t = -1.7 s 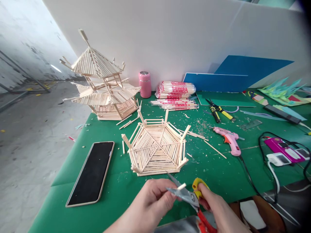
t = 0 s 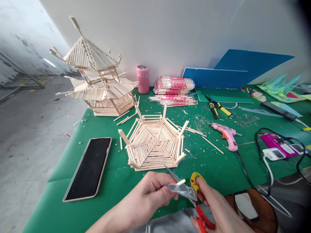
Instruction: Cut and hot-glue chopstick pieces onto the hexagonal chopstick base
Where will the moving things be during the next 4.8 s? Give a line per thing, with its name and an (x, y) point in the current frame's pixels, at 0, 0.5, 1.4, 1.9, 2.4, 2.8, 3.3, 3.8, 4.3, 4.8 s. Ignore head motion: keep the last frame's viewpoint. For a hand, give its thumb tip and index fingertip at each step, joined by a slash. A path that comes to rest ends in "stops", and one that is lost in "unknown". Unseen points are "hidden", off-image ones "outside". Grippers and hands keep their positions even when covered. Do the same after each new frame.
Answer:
scissors with red and yellow handles: (193, 196) (228, 164) (208, 152) stops
wooden chopstick piece: (173, 186) (173, 184) (127, 175) (132, 156) (134, 168) (132, 186) (157, 170) (158, 160) (158, 154) (157, 151)
hexagonal chopstick base with posts: (156, 142) (156, 142) (155, 142) (155, 131) stops
left hand: (180, 188)/(179, 205) (180, 184)/(184, 193) (132, 171)/(132, 168) (135, 152)/(138, 152) (134, 170)/(138, 158) (138, 184)/(145, 170) (154, 173)/(155, 173) (157, 158)/(159, 159) (157, 150)/(160, 152) (157, 149)/(160, 150)
right hand: (199, 218)/(190, 182) (214, 170)/(216, 168) (178, 164)/(177, 154) (176, 147)/(174, 145) (158, 168)/(154, 162) (160, 180)/(158, 169) (176, 163)/(175, 164) (183, 151)/(185, 147) (176, 142)/(176, 132) (180, 141)/(176, 136)

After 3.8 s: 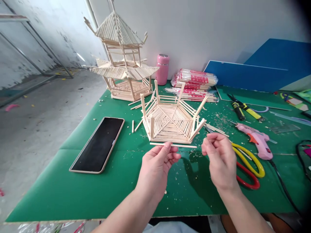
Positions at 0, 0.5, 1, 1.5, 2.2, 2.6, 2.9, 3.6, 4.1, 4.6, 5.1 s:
wooden chopstick piece: (173, 146) (173, 140) (171, 137) (172, 137) (170, 137) (171, 135) (169, 135) (170, 134) (171, 134) (170, 134) (168, 134)
left hand: (173, 142)/(174, 145) (172, 136)/(175, 139) (171, 135)/(175, 137) (172, 135)/(174, 136) (171, 134)/(173, 136) (172, 134)/(173, 136) (171, 133)/(172, 136) (169, 132)/(172, 136) (176, 132)/(178, 135) (180, 131)/(181, 135) (178, 131)/(182, 135)
right hand: (205, 140)/(206, 137) (196, 129)/(196, 120) (201, 130)/(196, 125) (199, 132)/(196, 125) (198, 136)/(194, 128) (197, 135)/(193, 128) (196, 136)/(193, 127) (190, 140)/(187, 132) (190, 140)/(187, 133) (191, 138)/(187, 133) (192, 137)/(187, 134)

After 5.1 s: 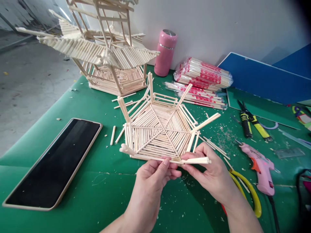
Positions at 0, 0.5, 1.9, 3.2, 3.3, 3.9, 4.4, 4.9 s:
wooden chopstick piece: (157, 159) (158, 158) (160, 157) (138, 167) (138, 165) (137, 158) (136, 159) (135, 161)
left hand: (172, 158)/(176, 164) (171, 156)/(174, 161) (172, 156)/(175, 162) (125, 163)/(131, 149) (127, 160)/(134, 150) (131, 156)/(136, 154) (131, 157)/(135, 154) (125, 157)/(129, 142)
right hand: (188, 165)/(182, 159) (187, 163)/(183, 160) (186, 163)/(182, 162) (146, 179)/(138, 166) (142, 170)/(137, 157) (140, 160)/(137, 156) (141, 161)/(138, 155) (141, 163)/(138, 153)

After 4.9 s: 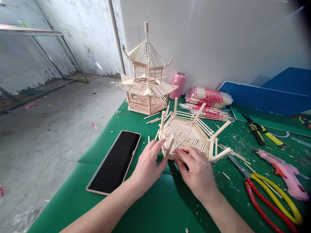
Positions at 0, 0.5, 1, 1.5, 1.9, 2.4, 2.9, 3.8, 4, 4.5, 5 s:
scissors with red and yellow handles: (253, 181) (253, 181) (253, 181) (253, 181) (253, 181) (253, 181) (253, 181) (253, 181) (255, 178) (255, 179) (294, 213)
wooden chopstick piece: (173, 157) (174, 163) (206, 161) (207, 158) (205, 158) (196, 180) (236, 214) (211, 187) (208, 188) (203, 189) (221, 177)
left hand: (164, 155)/(167, 142) (179, 177)/(183, 177) (201, 163)/(205, 157) (207, 164)/(205, 165) (207, 165)/(204, 167) (232, 216)/(223, 217) outside (207, 163)/(213, 162) (202, 161)/(209, 160) (197, 161)/(205, 160) (229, 179)/(230, 177)
right hand: (178, 158)/(174, 151) (220, 171)/(220, 163) (215, 164)/(210, 154) (215, 163)/(209, 156) (215, 163)/(207, 155) (245, 169)/(239, 162) (235, 203)/(228, 213) (283, 198)/(279, 194) (279, 202)/(276, 194) (276, 193)/(271, 189) outside/(283, 205)

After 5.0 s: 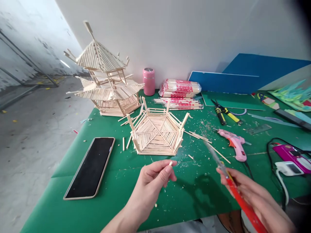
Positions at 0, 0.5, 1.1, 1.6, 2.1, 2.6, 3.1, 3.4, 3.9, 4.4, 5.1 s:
scissors with red and yellow handles: (226, 176) (199, 185) (194, 187) (192, 191) (193, 195) (193, 196) (191, 197) (191, 197) (192, 195) (196, 193) (198, 199)
wooden chopstick piece: (170, 166) (168, 168) (165, 170) (164, 172) (163, 173) (163, 177) (160, 177) (160, 178) (156, 183) (165, 177) (154, 173)
left hand: (173, 166)/(178, 164) (170, 172)/(176, 169) (166, 175)/(172, 179) (164, 177)/(172, 180) (164, 178)/(168, 187) (163, 181)/(168, 189) (162, 181)/(166, 190) (163, 183)/(167, 193) (170, 186)/(175, 194) (168, 178)/(169, 192) (166, 182)/(174, 184)
right hand: (234, 187)/(222, 172) (205, 204)/(205, 174) (198, 207)/(198, 178) (195, 205)/(195, 192) (197, 210)/(194, 196) (198, 211)/(194, 196) (198, 214)/(190, 195) (197, 213)/(191, 196) (197, 206)/(195, 199) (197, 208)/(198, 197) (197, 211)/(202, 208)

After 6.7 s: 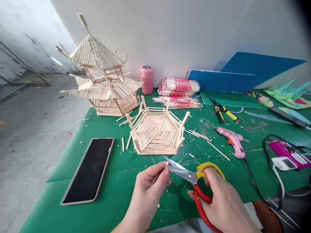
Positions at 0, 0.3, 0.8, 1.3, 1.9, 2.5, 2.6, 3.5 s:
scissors with red and yellow handles: (196, 180) (196, 180) (197, 179) (198, 185) (198, 182) (223, 164) (221, 162) (212, 160)
wooden chopstick piece: (166, 165) (167, 166) (170, 171) (167, 170) (168, 171) (146, 182) (144, 184) (161, 187)
left hand: (171, 171)/(174, 169) (173, 172)/(176, 170) (173, 174)/(176, 178) (173, 177)/(178, 184) (171, 175)/(175, 183) (151, 162)/(156, 159) (148, 164)/(153, 158) (166, 167)/(169, 167)
right hand: (193, 188)/(199, 178) (193, 188)/(199, 177) (192, 187)/(198, 181) (194, 197)/(199, 185) (195, 189)/(202, 182) (216, 171)/(222, 167) (218, 170)/(222, 162) (223, 160)/(220, 154)

